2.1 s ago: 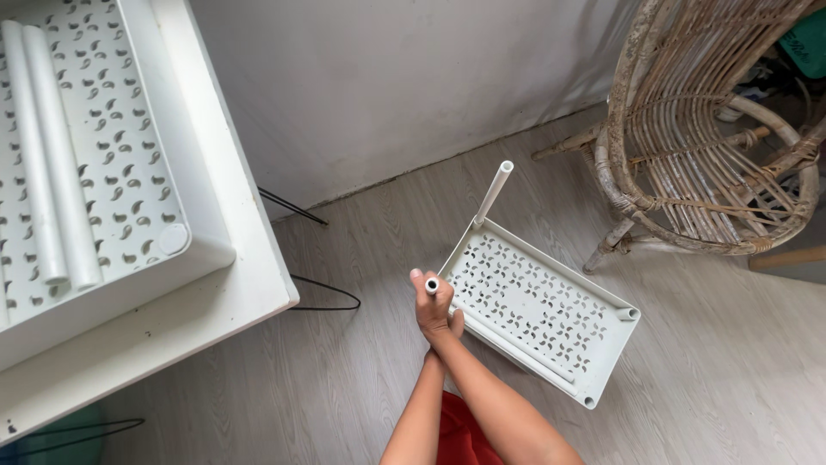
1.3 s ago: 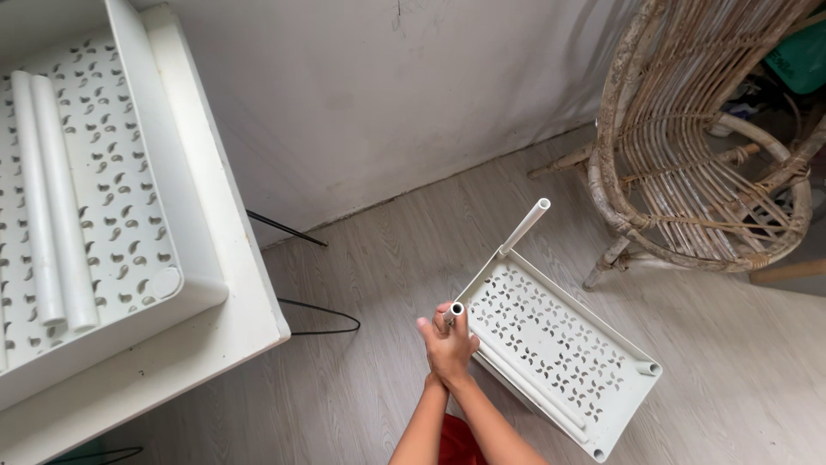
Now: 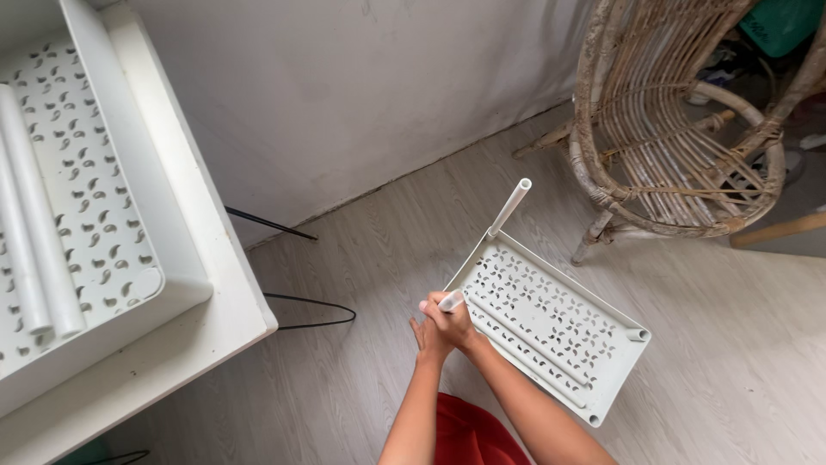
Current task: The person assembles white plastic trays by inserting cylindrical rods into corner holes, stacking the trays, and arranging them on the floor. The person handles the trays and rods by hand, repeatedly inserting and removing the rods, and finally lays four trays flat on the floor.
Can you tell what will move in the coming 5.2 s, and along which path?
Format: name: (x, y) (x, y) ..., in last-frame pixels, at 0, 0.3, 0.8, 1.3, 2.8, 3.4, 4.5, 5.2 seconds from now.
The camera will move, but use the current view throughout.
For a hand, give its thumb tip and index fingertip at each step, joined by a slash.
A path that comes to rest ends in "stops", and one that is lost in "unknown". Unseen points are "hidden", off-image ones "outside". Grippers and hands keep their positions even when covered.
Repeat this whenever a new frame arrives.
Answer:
white perforated plastic tray: (547, 325) (546, 328) (540, 339) stops
white plastic rod: (449, 304) (475, 243) hidden hidden hidden hidden hidden hidden
white plastic rod: (510, 207) (510, 207) (510, 207) (471, 238) (491, 249) outside hidden hidden
bunch of white plastic rods: hidden hidden hidden hidden hidden hidden (579, 300) outside
left hand: (465, 316)/(447, 292) (460, 322)/(431, 296) (452, 286)/(435, 266) (441, 299)/(439, 271) (450, 311)/(438, 278) (480, 339)/(496, 303) (590, 326)/(579, 298) outside
right hand: (418, 300)/(439, 313) (488, 281)/(492, 275) (466, 252)/(477, 231) (444, 248)/(449, 259) (451, 272)/(460, 264) (505, 270)/(504, 253) (577, 341)/(582, 320) outside

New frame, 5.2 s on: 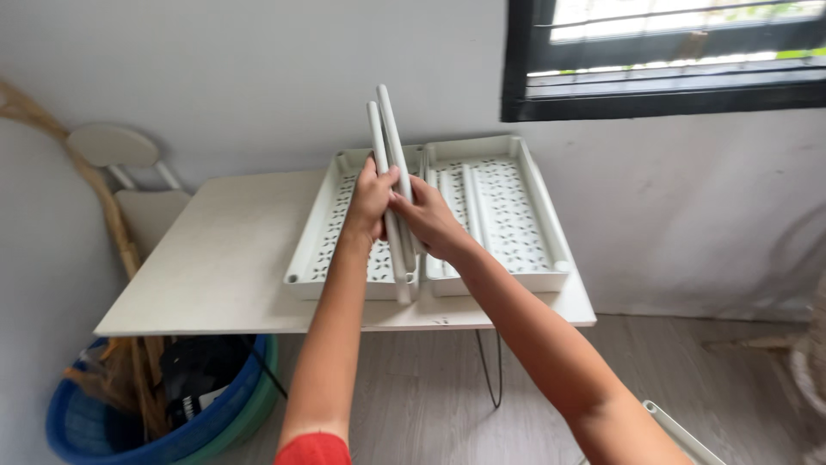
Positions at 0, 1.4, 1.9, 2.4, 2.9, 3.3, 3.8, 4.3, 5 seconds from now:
white perforated plastic tray: (678, 437) outside outside (725, 451) (643, 447) (629, 405) (605, 403) (604, 429) (682, 427)
white plastic rod: hidden hidden hidden outside outside outside outside (527, 457) hidden
left hand: (395, 167)/(394, 149) outside outside (667, 445)/(665, 422) (626, 434)/(598, 436) (614, 387)/(586, 392) (587, 388)/(564, 398) (636, 422)/(604, 422) (586, 376)/(572, 384)
right hand: (390, 193)/(386, 194) outside outside outside outside (579, 436)/(583, 451) (607, 440)/(603, 448) (611, 452)/outside outside

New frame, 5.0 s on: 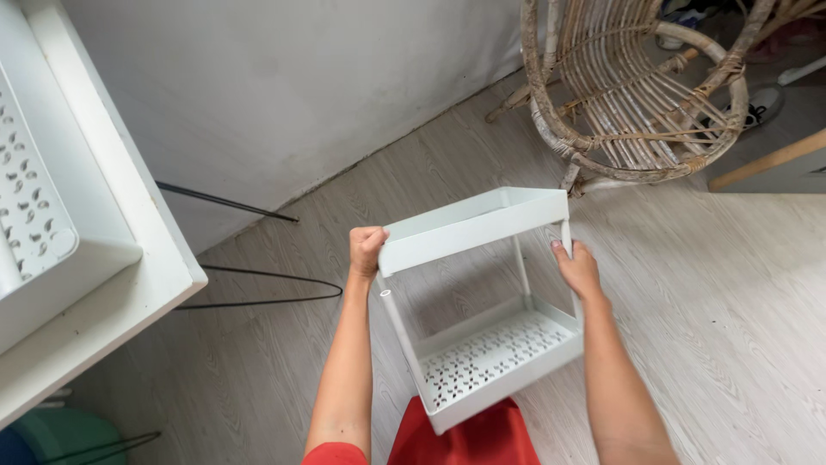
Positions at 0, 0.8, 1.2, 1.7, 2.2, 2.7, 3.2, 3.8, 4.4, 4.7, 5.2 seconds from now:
white perforated plastic tray: (474, 226) (461, 232) (469, 235) (442, 244) (475, 248) (472, 253) (415, 241) (455, 223) (392, 217) (364, 231) (370, 237)
white perforated plastic tray: (497, 359) (512, 374) (512, 401) (512, 369) (505, 379) (495, 425) (513, 363) (476, 404) (499, 318) (508, 278) (476, 289)
white plastic rod: (570, 271) (500, 337) (494, 366) (484, 306) (446, 378) (426, 407) (394, 389) (356, 368) (401, 336) (435, 295) (436, 259)
white plastic rod: (405, 349) (392, 309) (394, 305) (381, 324) (431, 326) (493, 328) hidden hidden (469, 214) (480, 173) (493, 186)
white plastic rod: hidden hidden hidden (458, 330) (496, 294) (567, 305) (553, 262) (547, 235) (540, 206) (561, 176) (553, 220)
white plastic rod: (521, 265) (567, 274) (574, 298) (548, 267) (554, 331) (520, 364) (481, 260) (495, 348) (497, 322) (551, 318) (538, 320)
left hand: (384, 232)/(377, 248) (452, 211)/(452, 231) (456, 215)/(451, 238) (447, 212)/(447, 228) (432, 247)/(428, 265) (499, 233)/(474, 242) (455, 198)/(447, 221) (415, 208)/(419, 234) (402, 201)/(387, 192) (399, 257)/(397, 247) (406, 278)/(406, 270)
right hand: (553, 243)/(555, 251) (465, 272)/(473, 283) (461, 279)/(466, 301) (464, 270)/(479, 276) (540, 272)/(540, 275) (510, 277)/(503, 294) (473, 245)/(486, 253) (455, 263)/(463, 289) (466, 292)/(478, 308) (536, 298)/(543, 317) (547, 289)/(554, 309)

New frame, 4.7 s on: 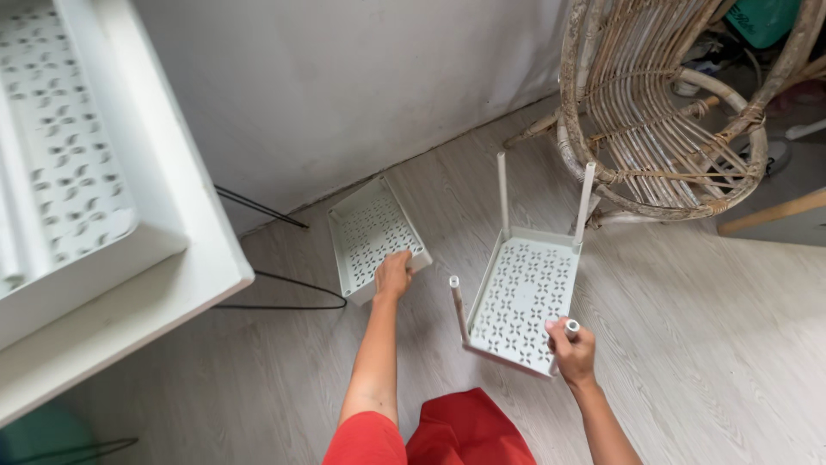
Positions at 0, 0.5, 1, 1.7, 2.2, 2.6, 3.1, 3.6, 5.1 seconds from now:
white perforated plastic tray: (377, 239) (381, 245) (379, 256) stops
white perforated plastic tray: (523, 301) (489, 309) (477, 312) (506, 303) (449, 314) (345, 376) (336, 390) (398, 342) (339, 408)
white plastic rod: (460, 310) (462, 273) (539, 314) (586, 442) (602, 339) (473, 323) (338, 275) (338, 275) hidden
white plastic rod: (503, 194) (510, 196) (513, 229) (705, 373) (536, 311) (355, 310) (328, 352) outside (430, 329)
white plastic rod: (585, 204) (572, 245) (550, 280) (573, 351) (520, 339) (433, 346) (415, 365) (493, 323) (391, 307)
white plastic rod: (564, 346) (550, 346) (582, 344) (532, 411) (499, 418) (452, 425) (429, 448) hidden (440, 373)
left hand: (410, 269)/(409, 259) (414, 291)/(414, 283) (459, 313)/(429, 276) (490, 321)/(520, 287) (417, 310)/(439, 275) (297, 394)/(298, 350) (306, 413)/(305, 368) (388, 361)/(382, 311) (281, 405)/(269, 373)
right hand: (549, 324)/(556, 343) (562, 315)/(568, 337) (561, 309)/(603, 287) (495, 372)/(511, 386) (529, 297)/(530, 278) (464, 286)/(468, 277) (368, 278)/(387, 284) (415, 373)/(432, 360) (423, 260)/(428, 262)

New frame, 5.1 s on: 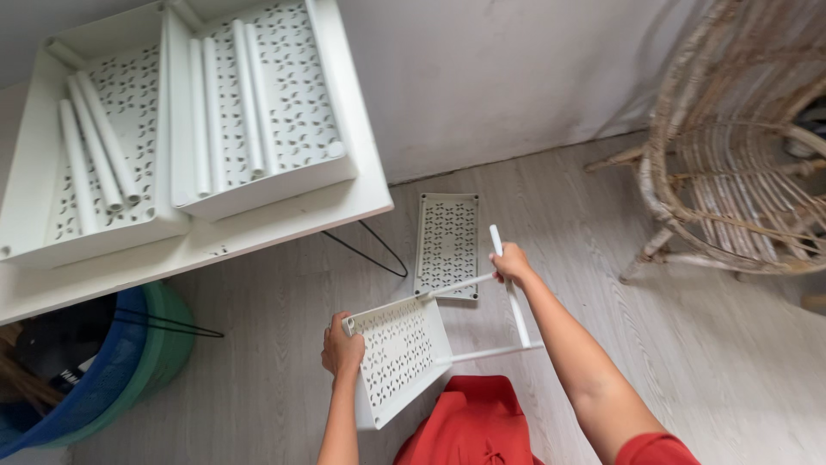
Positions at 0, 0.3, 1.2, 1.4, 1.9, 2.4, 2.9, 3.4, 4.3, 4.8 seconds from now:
white perforated plastic tray: (398, 359) (393, 359) (442, 327) (428, 347) (458, 277) (380, 348) (423, 327) (476, 333) (420, 319) (420, 343)
white plastic rod: (510, 287) (439, 246) (439, 246) (439, 246) (439, 246) (439, 246) hidden hidden hidden hidden
white plastic rod: (458, 285) (473, 298) (542, 346) (521, 330) (573, 420) (516, 291) (460, 251) stops
white plastic rod: (490, 353) (499, 376) (561, 316) (524, 314) (550, 206) (475, 272) (524, 329) (539, 385) (541, 381) (463, 244)
left hand: (353, 343)/(347, 315) (342, 342)/(345, 319) (472, 306)/(466, 267) (480, 307)/(483, 277) (414, 258)/(394, 234) (348, 317)/(333, 290) (385, 308)/(377, 283) (487, 317)/(484, 285) (369, 308)/(349, 292) (368, 357)/(346, 358)
right hand: (490, 256)/(493, 259) (474, 225)/(492, 205) (498, 312)/(516, 324) (506, 336)/(523, 347) (557, 386)/(545, 391) (507, 271)/(512, 261) (491, 304)/(485, 304) (512, 346)/(518, 366) (521, 354)/(517, 354) (487, 285)/(502, 267)

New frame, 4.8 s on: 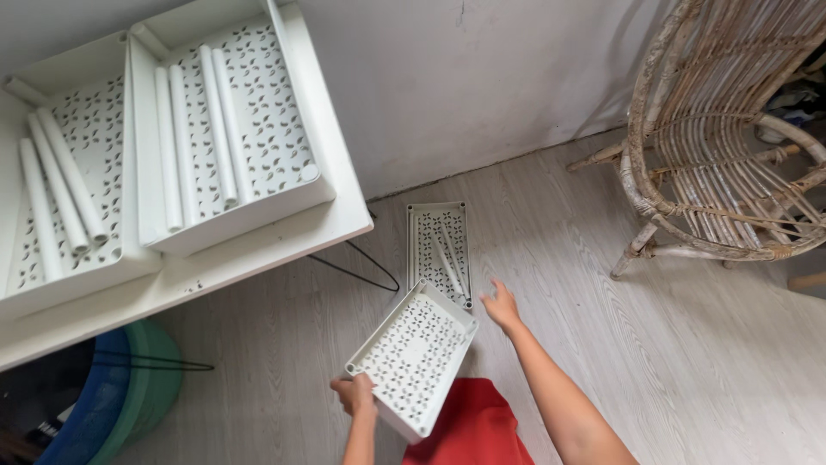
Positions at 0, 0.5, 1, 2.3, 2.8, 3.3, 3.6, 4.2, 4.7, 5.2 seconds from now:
white perforated plastic tray: (439, 252) (439, 252) (444, 253) (474, 304) stops
white perforated plastic tray: (413, 358) (492, 326) (544, 282) (551, 336) stops
white perforated plastic tray: (65, 181) (65, 181) (65, 181) (65, 181) (65, 181) (208, 220) (586, 275) (646, 373) (638, 370) (638, 370)
white perforated plastic tray: (226, 127) (226, 127) (226, 127) (226, 127) (226, 127) (438, 177) (802, 327) outside (728, 420) (728, 420)
bunch of white plastic rods: (59, 187) (59, 187) (59, 187) (59, 187) (59, 187) (194, 218) (551, 266) (665, 381) (647, 363) (647, 363)
white plastic rod: hidden hidden (417, 254) hidden hidden hidden hidden (460, 280) stops
left hand: (363, 375)/(341, 378) (456, 374)/(441, 371) (477, 320)/(466, 299) (452, 353)/(457, 326) (190, 292)/(93, 242) (296, 344)/(291, 347) (566, 416)/(568, 426) (621, 440)/(626, 440) (599, 421)/(610, 424) (467, 451)/(480, 451)
right hand: (479, 293)/(492, 273) (525, 370)/(524, 367) (575, 326)/(588, 311) (512, 345)/(524, 323) (306, 247)/(307, 174) (496, 339)/(518, 323) outside outside outside outside

